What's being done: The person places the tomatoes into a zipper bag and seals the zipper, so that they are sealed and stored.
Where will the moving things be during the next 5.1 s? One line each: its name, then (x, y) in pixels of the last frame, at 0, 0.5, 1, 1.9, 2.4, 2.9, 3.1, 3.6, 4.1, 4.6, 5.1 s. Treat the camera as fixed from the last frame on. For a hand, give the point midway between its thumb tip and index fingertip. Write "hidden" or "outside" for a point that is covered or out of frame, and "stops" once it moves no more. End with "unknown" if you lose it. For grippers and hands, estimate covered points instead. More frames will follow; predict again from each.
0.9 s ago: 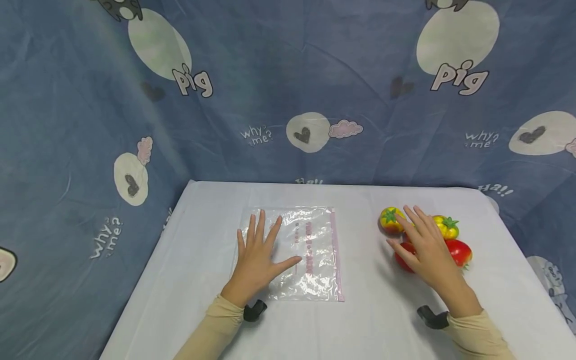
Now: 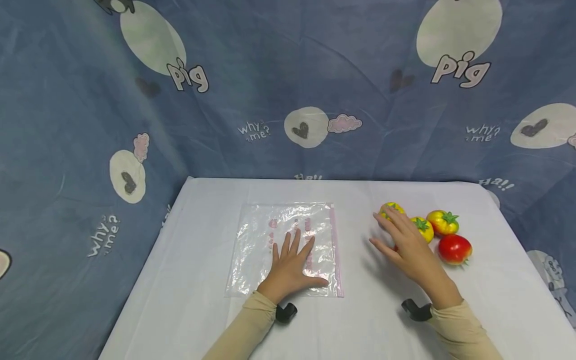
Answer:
right hand: (364, 228) (358, 229) (355, 230) (347, 229) (334, 224) (328, 224) (326, 223) (322, 221) stops

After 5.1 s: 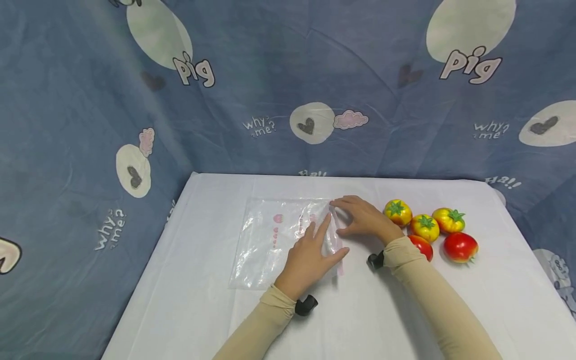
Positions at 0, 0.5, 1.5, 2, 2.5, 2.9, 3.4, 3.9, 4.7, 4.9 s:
clear zipper bag with pink seal: (287, 243) (287, 244) (285, 244) (284, 243) (280, 242) (282, 239) (280, 238) stops
left hand: (328, 230) (325, 244) (315, 243) (314, 241) (311, 236) (310, 236) stops
right hand: (326, 218) (325, 218) (324, 218) (323, 218) (320, 219) (335, 206) (373, 203) (387, 208) (390, 213) (390, 212)

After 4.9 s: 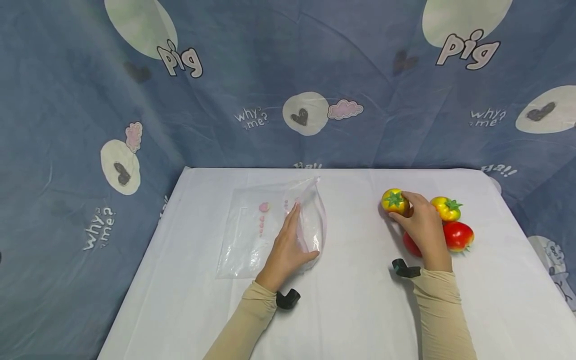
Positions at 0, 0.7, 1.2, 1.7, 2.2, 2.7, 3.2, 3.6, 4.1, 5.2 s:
yellow tomato with green stem: (395, 203) (386, 201) (370, 204) (345, 209) (323, 210) (315, 211) (310, 211) (304, 214) (297, 214) (280, 214)
right hand: (386, 204) (379, 203) (362, 206) (339, 211) (316, 211) (306, 213) (300, 213) (299, 215) (295, 217) (279, 211)

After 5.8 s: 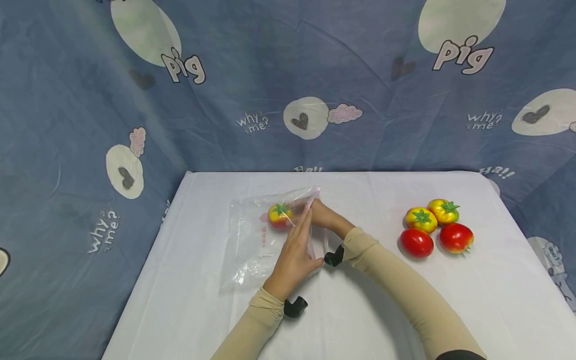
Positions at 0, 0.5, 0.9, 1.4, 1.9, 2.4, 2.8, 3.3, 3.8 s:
right hand: (281, 214) (282, 213) (289, 212) (297, 217) (316, 219) (342, 225) (369, 224) (395, 224) (403, 237)

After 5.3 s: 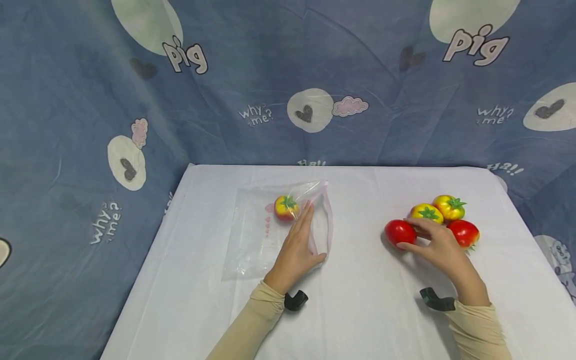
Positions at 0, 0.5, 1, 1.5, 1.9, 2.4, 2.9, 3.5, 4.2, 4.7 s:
red tomato: (400, 233) (391, 232) (377, 229) (366, 226) (352, 223) (339, 218) (327, 215) (318, 216) (309, 213) (300, 211)
right hand: (393, 232) (383, 231) (371, 229) (359, 227) (345, 223) (333, 219) (319, 215) (310, 217) (308, 215) (302, 215)

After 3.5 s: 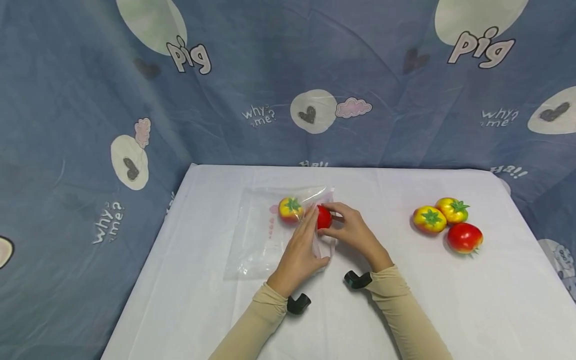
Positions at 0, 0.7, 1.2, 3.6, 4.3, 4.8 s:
red tomato: (320, 217) (311, 214) (302, 212) (290, 210) stops
right hand: (312, 218) (310, 216) (304, 216) (298, 208) (312, 213) (342, 208)

